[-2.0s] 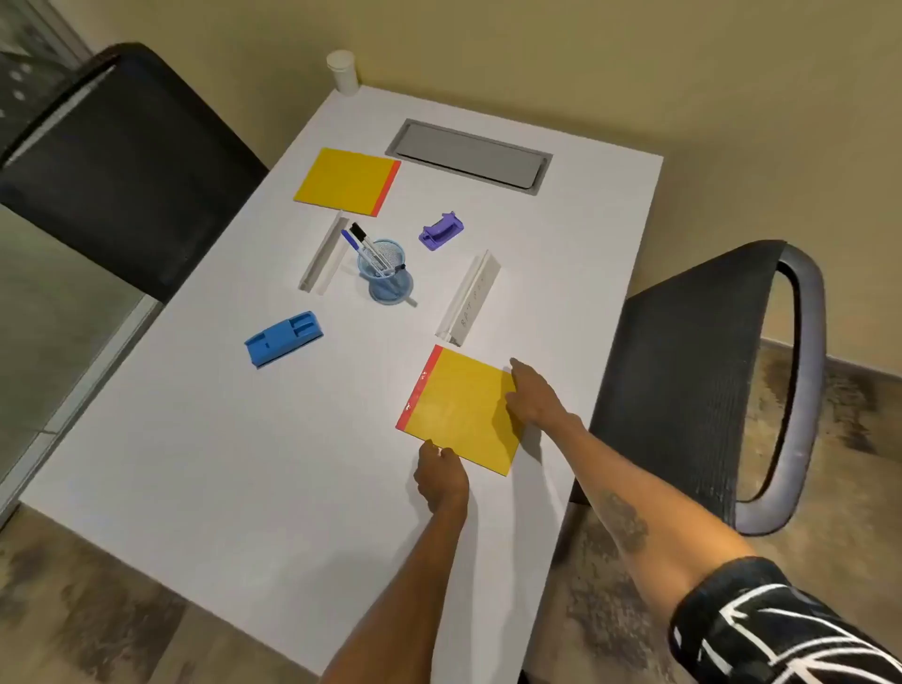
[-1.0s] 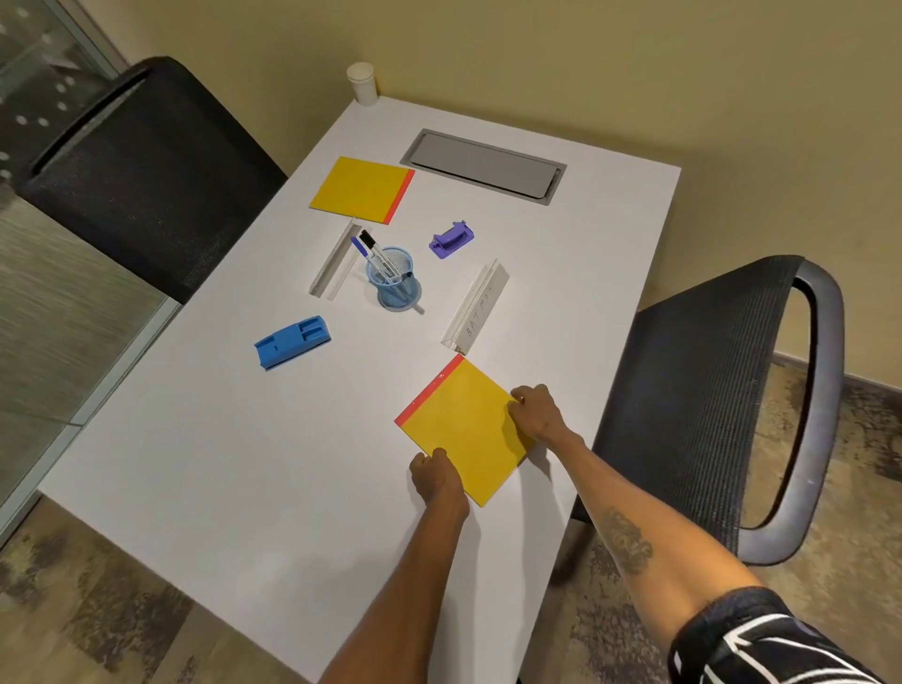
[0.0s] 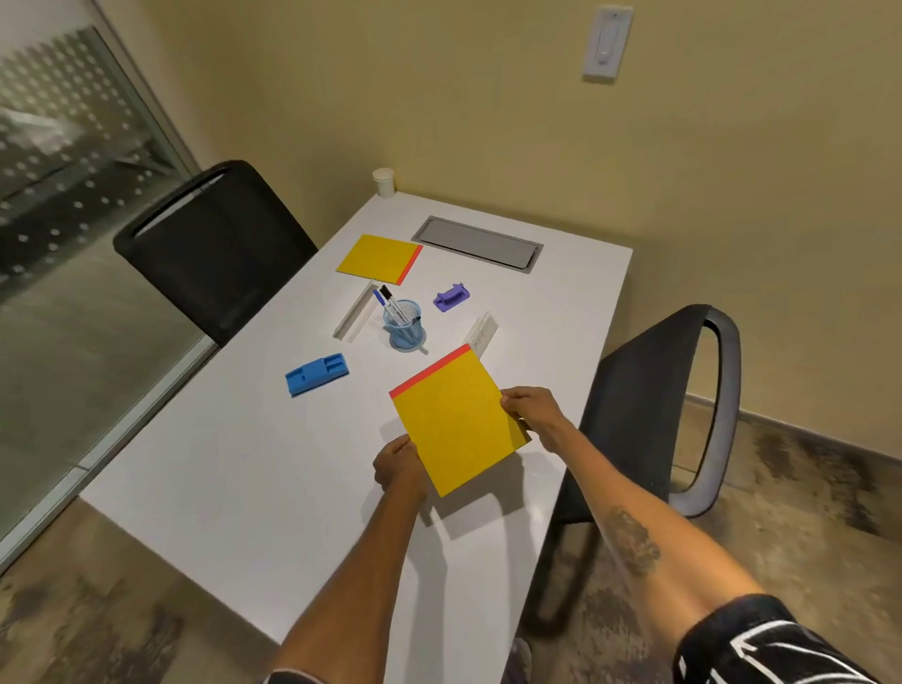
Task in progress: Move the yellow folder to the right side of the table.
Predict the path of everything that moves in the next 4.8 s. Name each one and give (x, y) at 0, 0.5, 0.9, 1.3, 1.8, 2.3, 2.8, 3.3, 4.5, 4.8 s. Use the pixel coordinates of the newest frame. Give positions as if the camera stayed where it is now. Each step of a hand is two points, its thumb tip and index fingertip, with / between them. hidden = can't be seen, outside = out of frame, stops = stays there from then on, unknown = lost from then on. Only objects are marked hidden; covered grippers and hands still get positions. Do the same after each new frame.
yellow folder with red edge: (458, 419) (463, 415) (503, 407) (583, 360) (648, 310) (641, 247) (609, 221) (575, 225) (549, 253) (543, 257)
left hand: (414, 448)/(411, 441) (403, 461)/(397, 447) (443, 461)/(434, 442) (552, 407)/(537, 386) (655, 338)/(634, 324) (655, 252)/(637, 245) (624, 213)/(608, 211) (595, 208)/(582, 209) (561, 233)/(555, 227) (555, 239)/(553, 233)
right hand: (507, 403)/(500, 400) (525, 431)/(520, 419) (593, 443)/(586, 421) (707, 383)/(694, 363) (798, 308)/(778, 290) (756, 226)/(737, 215) (696, 184)/(679, 180) (641, 178)/(626, 181) (578, 208)/(578, 213) (571, 214)/(566, 217)

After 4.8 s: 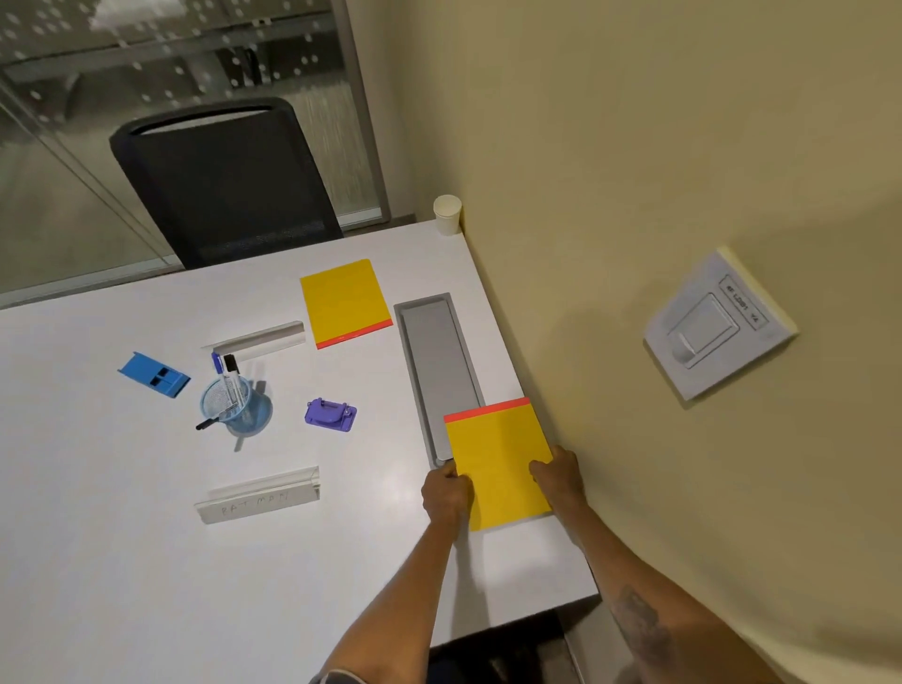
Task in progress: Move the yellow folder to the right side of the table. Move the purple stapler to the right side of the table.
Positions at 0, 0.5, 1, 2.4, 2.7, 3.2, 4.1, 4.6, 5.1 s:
left hand: (462, 486)/(475, 474) (467, 470)/(470, 463) (467, 480)/(471, 469) (388, 490)/(363, 468) (355, 468)/(332, 452) (305, 439)/(303, 431) (310, 430)/(306, 434) (314, 418)/(324, 424) (316, 422)/(326, 427)
right hand: (537, 470)/(536, 464) (528, 464)/(545, 445) (528, 465)/(545, 440) (426, 460)/(439, 425) (384, 438)/(397, 404) (344, 419)/(348, 396) (342, 411)/(345, 402) (338, 406)/(332, 403) (334, 409)/(334, 407)

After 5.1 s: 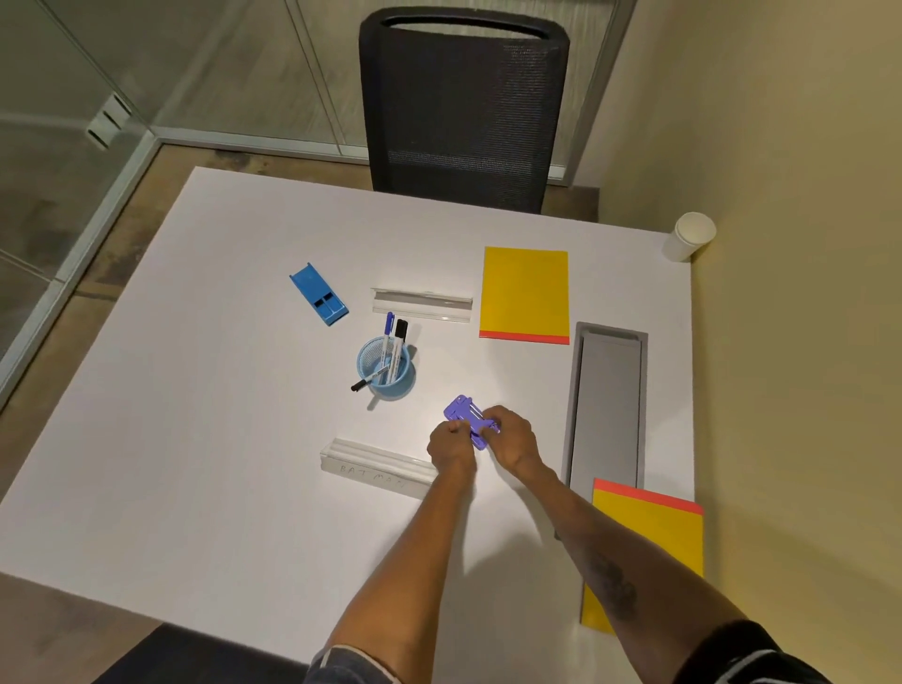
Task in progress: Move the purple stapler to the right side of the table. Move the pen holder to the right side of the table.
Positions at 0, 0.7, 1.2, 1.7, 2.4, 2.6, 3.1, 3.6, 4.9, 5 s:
purple stapler: (471, 419) (573, 410) (660, 433) (680, 447) (675, 452) (679, 453) (670, 458) stops
left hand: (463, 432)/(468, 438) (563, 418)/(569, 420) (654, 436)/(654, 440) (675, 448)/(676, 442) (672, 459)/(670, 461) (669, 456)/(667, 468) (645, 431)/(630, 417) (520, 410)/(513, 394) (358, 369)/(351, 363) (362, 371)/(357, 362)
right hand: (488, 430)/(485, 424) (576, 424)/(585, 410) (659, 448)/(681, 436) (680, 460)/(699, 448) (673, 468)/(688, 458) (668, 466)/(690, 457) (653, 436)/(669, 425) (559, 397)/(565, 385) (408, 372)/(403, 367) (404, 373)/(402, 367)

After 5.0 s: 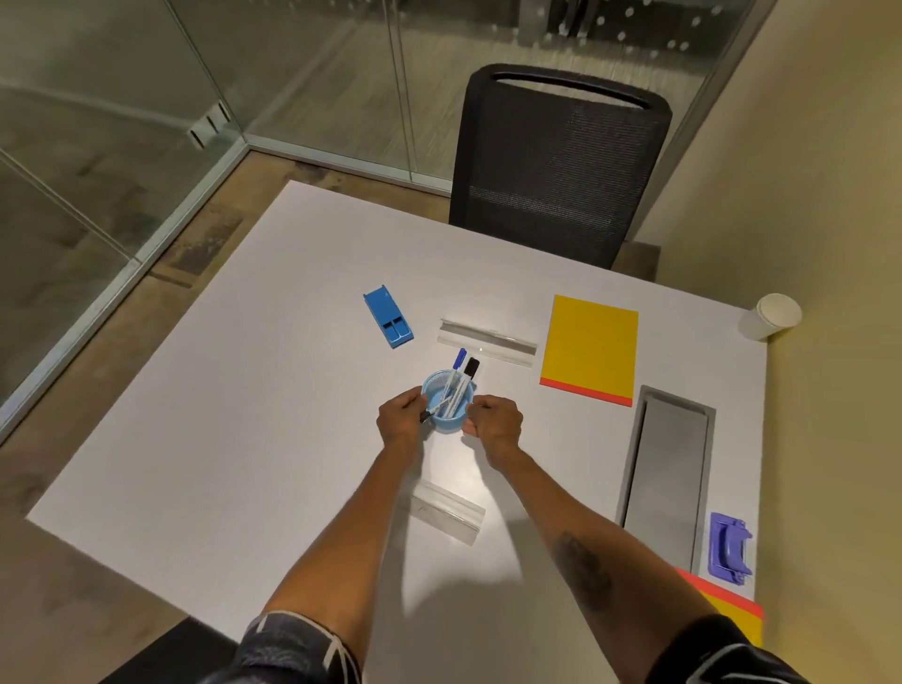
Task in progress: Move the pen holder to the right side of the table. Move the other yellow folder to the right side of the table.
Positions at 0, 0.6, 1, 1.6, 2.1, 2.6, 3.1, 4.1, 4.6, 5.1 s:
blue pen holder with markers: (450, 399) (492, 394) (594, 411) (721, 459) (754, 478) (758, 481) stops
left hand: (428, 402)/(422, 392) (469, 396)/(469, 389) (576, 416)/(581, 409) (709, 458)/(713, 447) (743, 481)/(749, 467) (754, 483)/(753, 467) (760, 484)/(761, 467) (677, 485)/(670, 468) (594, 420)/(588, 413) (556, 390)/(549, 380)
right hand: (470, 411)/(467, 404) (520, 410)/(515, 402) (631, 426)/(619, 412) (770, 494)/(752, 478) (805, 522)/(789, 499) (806, 525)/(789, 503) (807, 521)/(796, 503) (704, 507)/(694, 510) (641, 443)/(638, 439) (626, 414)/(647, 394)

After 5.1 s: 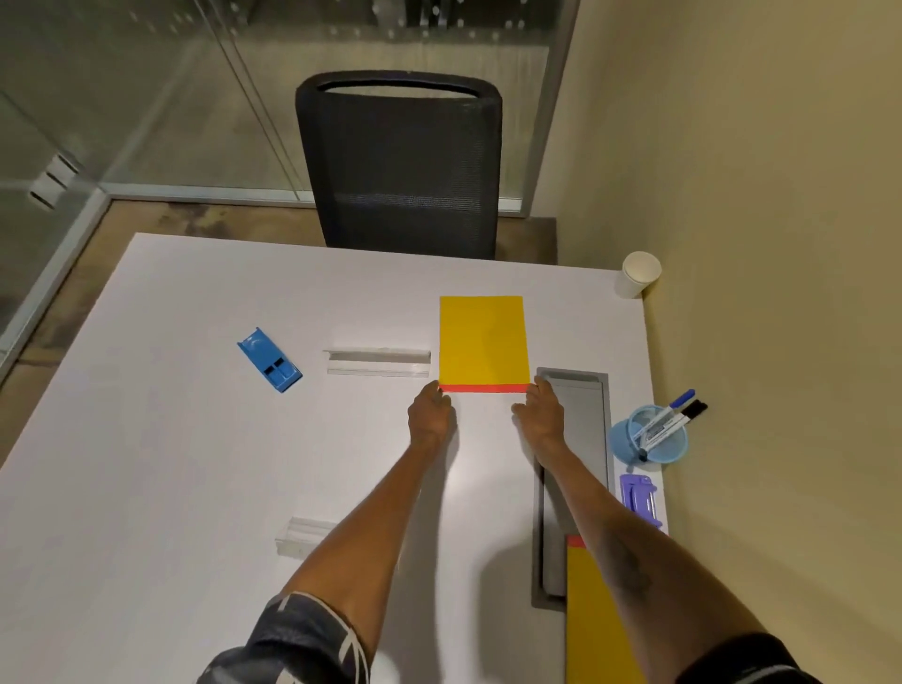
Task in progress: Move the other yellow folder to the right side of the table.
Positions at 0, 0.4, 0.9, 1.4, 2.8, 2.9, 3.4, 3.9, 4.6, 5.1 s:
yellow folder with red edge: (483, 343) (483, 343) (483, 345) (488, 346) (518, 408) (519, 414) (525, 412) (542, 446) (589, 544) (604, 588)
left hand: (443, 399)/(438, 389) (431, 410)/(437, 413) (445, 399)/(438, 386) (451, 403)/(451, 395) (478, 419)/(477, 393) (478, 427)/(483, 410) (468, 469)/(466, 448) (494, 526)/(485, 494) (554, 603)/(557, 580) (586, 636)/(593, 652)
right hand: (516, 405)/(534, 379) (514, 405)/(534, 375) (516, 400)/(518, 390) (523, 381)/(523, 380) (547, 367)/(539, 356) (553, 376)/(543, 368) (652, 456)/(660, 430) (642, 528)/(634, 508) (702, 626)/(678, 609) (699, 672)/(697, 650)

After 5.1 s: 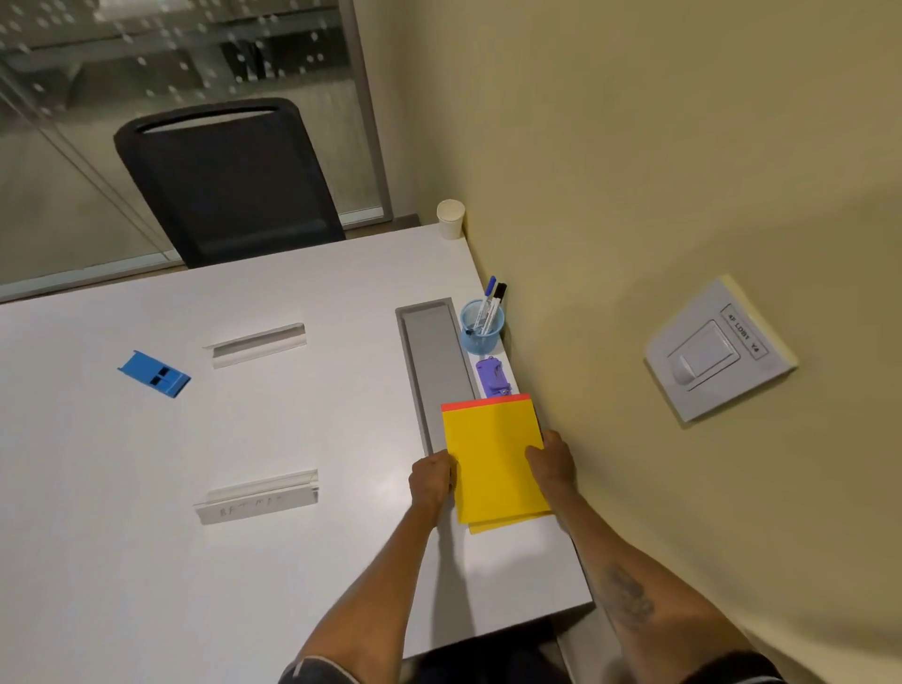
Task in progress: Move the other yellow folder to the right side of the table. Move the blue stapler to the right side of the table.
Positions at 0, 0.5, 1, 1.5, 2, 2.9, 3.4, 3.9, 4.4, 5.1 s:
yellow folder with red edge: (496, 458) (503, 469) (501, 468) (500, 467) (504, 483) (504, 483) (504, 483) hidden hidden hidden
left hand: (451, 460)/(458, 468) (464, 471)/(469, 478) (464, 461)/(469, 469) (455, 460)/(462, 460) (406, 420)/(397, 408) (252, 400)/(242, 391) (197, 407)/(186, 403) (177, 410)/(168, 409) (162, 398)/(145, 399) (150, 389)/(159, 382)
right hand: (534, 452)/(535, 444) (534, 458)/(542, 443) (530, 455)/(543, 440) (519, 450)/(534, 429) (449, 407)/(459, 386) (291, 369)/(295, 343) (227, 379)/(230, 356) (195, 391)/(194, 369) (171, 389)/(174, 359) (149, 386)/(144, 370)

